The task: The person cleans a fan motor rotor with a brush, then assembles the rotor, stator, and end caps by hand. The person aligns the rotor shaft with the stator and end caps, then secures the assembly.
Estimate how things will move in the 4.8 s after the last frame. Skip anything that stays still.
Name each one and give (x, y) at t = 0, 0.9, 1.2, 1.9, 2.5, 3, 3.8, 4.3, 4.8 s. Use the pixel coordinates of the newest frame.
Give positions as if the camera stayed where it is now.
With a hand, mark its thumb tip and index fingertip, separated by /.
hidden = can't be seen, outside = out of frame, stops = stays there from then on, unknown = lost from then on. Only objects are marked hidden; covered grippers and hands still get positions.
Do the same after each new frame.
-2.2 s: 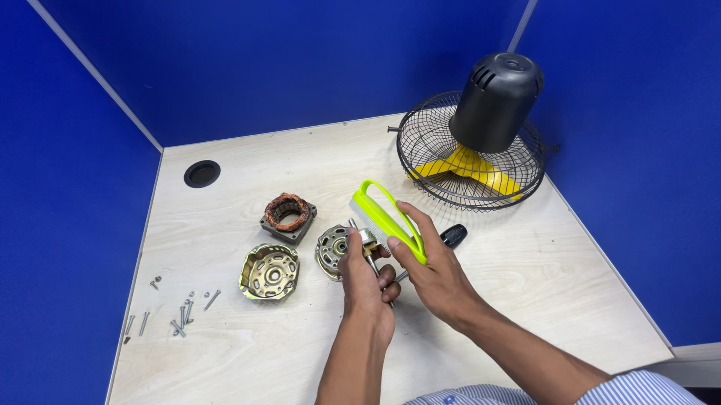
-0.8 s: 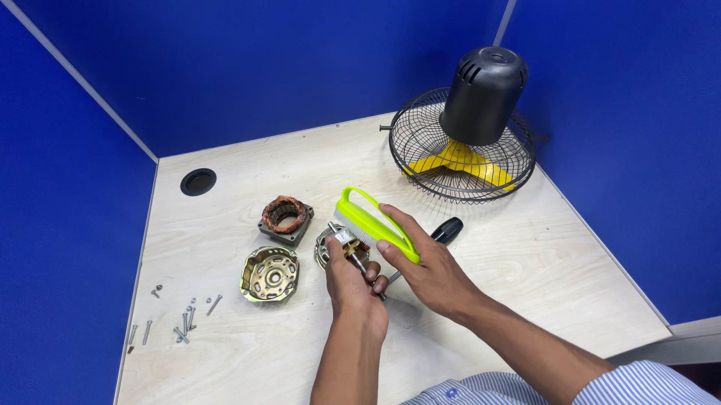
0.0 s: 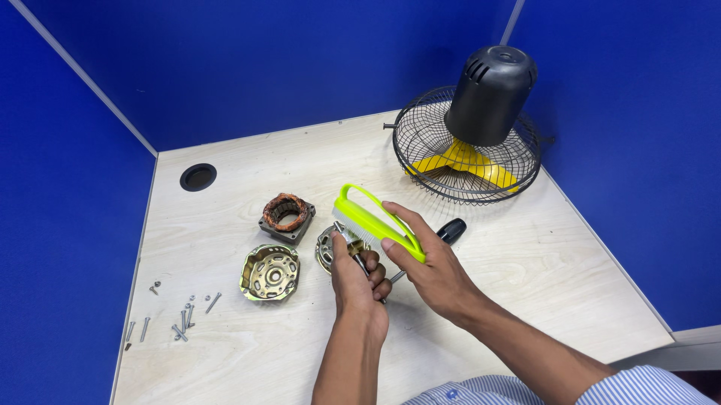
neon green scrub brush: (377, 224) (383, 216) (387, 211) (386, 211) (396, 205) (394, 209) (381, 215) stops
motor rotor with steel shaft: (351, 245) (348, 242) (345, 237) (345, 235) (347, 227) (351, 228) (348, 235) stops
left hand: (334, 234)/(364, 245) (349, 221)/(354, 233) (352, 224)/(352, 227) (361, 233)/(345, 229) (368, 233)/(339, 215) (374, 237)/(344, 214) (369, 241)/(337, 225) (366, 240)/(328, 224) (362, 233)/(341, 234)
right hand: (387, 245)/(385, 209) (389, 236)/(394, 205) (395, 229)/(400, 198) (392, 230)/(395, 200) (405, 215)/(405, 190) (411, 213)/(403, 199) (382, 240)/(384, 197) (387, 240)/(387, 195) (385, 235)/(386, 194)

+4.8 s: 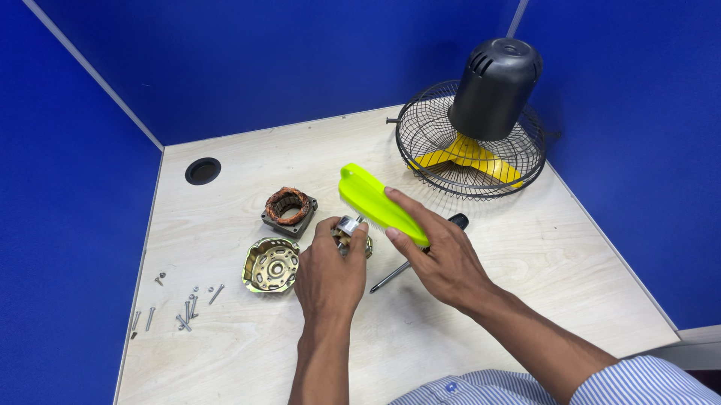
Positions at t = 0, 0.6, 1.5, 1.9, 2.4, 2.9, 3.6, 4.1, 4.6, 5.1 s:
motor rotor with steel shaft: (349, 231) (347, 237) (364, 237) (357, 234) (364, 230) (366, 234) (367, 238) (369, 239) stops
left hand: (364, 228)/(344, 230) (343, 221)/(339, 230) (355, 212)/(366, 248) (379, 217)/(375, 245) (359, 202)/(373, 242) (362, 206)/(370, 241) (367, 217)/(376, 255) (353, 218)/(378, 248) (349, 218)/(367, 244) (349, 220)/(383, 245)
right hand: (387, 230)/(388, 189) (384, 236)/(381, 195) (396, 225)/(398, 185) (394, 225)/(395, 183) (394, 230)/(396, 187) (394, 228)/(395, 185) (400, 227)/(407, 188) (397, 226)/(406, 191) (391, 227)/(395, 184) (396, 226)/(400, 183)

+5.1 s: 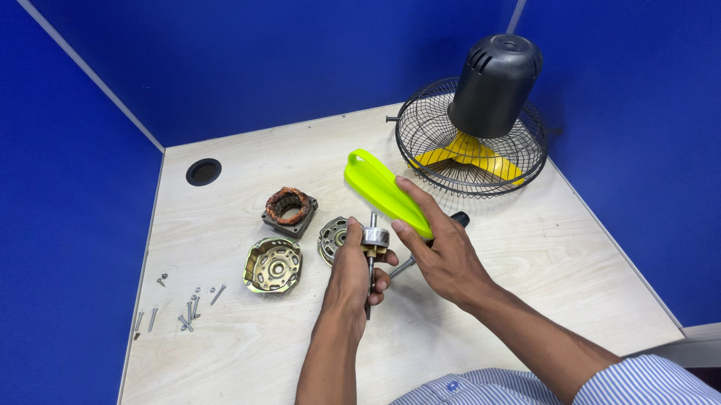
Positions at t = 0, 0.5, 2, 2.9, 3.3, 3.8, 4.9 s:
left hand: (349, 220)/(383, 245) (361, 215)/(387, 240) (371, 218)/(386, 245) (364, 223)/(385, 245) (358, 224)/(377, 247) (365, 221)/(384, 245) (374, 220)/(388, 245)

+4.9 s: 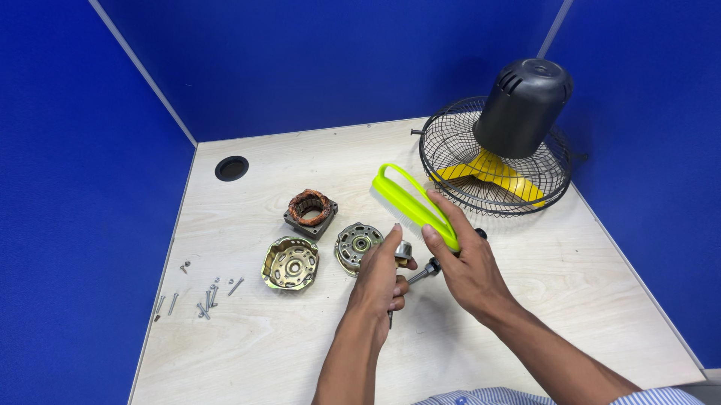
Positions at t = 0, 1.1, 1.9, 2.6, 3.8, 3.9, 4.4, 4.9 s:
neon green scrub brush: (415, 207) (403, 210) (409, 209) (416, 212) (402, 219) (416, 210) stops
motor rotor with steel shaft: (400, 252) (389, 250) (398, 250) (392, 251) (380, 248) (386, 251) (393, 249) (392, 243)
left hand: (395, 228)/(406, 254) (381, 224)/(394, 247) (403, 228)/(406, 248) (395, 228)/(406, 246) (386, 232)/(380, 234) (390, 232)/(389, 238) (391, 228)/(397, 235) (410, 237)/(400, 225)
right hand: (426, 228)/(430, 195) (421, 236)/(421, 203) (419, 225)/(422, 189) (426, 231)/(433, 200) (416, 246)/(419, 223) (427, 237)/(435, 211) (427, 233)/(435, 207) (426, 239)/(433, 213)

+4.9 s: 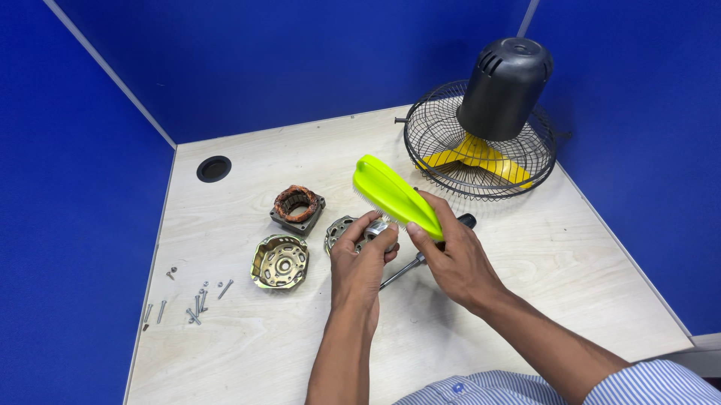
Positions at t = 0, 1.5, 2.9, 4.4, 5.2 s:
neon green scrub brush: (397, 198) (422, 182) (419, 207) (414, 204) (412, 206)
motor rotor with steel shaft: (377, 232) (380, 234) (371, 240) (311, 248) (261, 249)
left hand: (394, 225)/(385, 213) (372, 217)/(376, 221) (388, 244)/(361, 232) (328, 248)/(309, 242) (278, 248)/(255, 244)
right hand: (412, 225)/(417, 198) (431, 207)/(439, 185) (434, 218)/(431, 229) (421, 236)/(437, 222) (422, 239)/(435, 223)

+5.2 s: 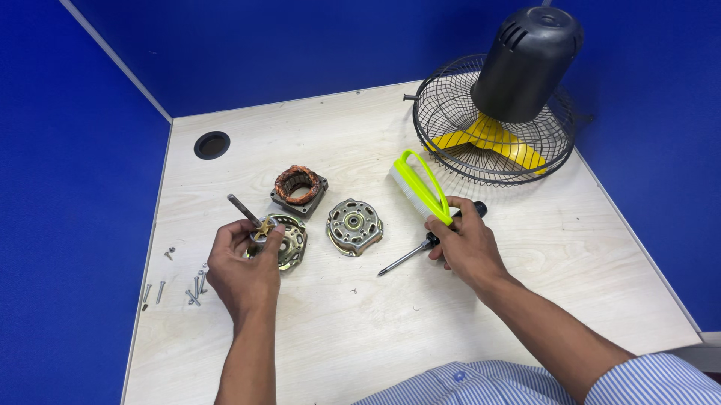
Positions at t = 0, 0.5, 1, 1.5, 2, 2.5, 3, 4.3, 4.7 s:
neon green scrub brush: (421, 189) (422, 188) (418, 189) (420, 189) (422, 189) (423, 190) (422, 190) (423, 182) (414, 176)
motor rotor with steel shaft: (264, 230) (272, 238) (267, 234) (248, 225) (207, 205) (198, 209) stops
brass-colored cup-shaped motor end cap: (283, 243) (277, 241) (272, 242) (258, 225) (218, 203) (210, 202) stops
left hand: (281, 229)/(257, 225) (292, 242)/(268, 236) (287, 241)/(270, 231) (269, 233)/(248, 228) (224, 207)/(199, 209) (214, 206)/(193, 212) (209, 209)/(182, 218) (301, 218)/(261, 217) (380, 235)/(341, 198)
right hand: (430, 224)/(444, 208) (431, 224)/(445, 208) (429, 221)/(442, 207) (432, 222)/(444, 208) (438, 223)/(448, 208) (437, 223)/(449, 208) (438, 223)/(448, 208) (437, 209)/(442, 202) (445, 202)/(431, 186)

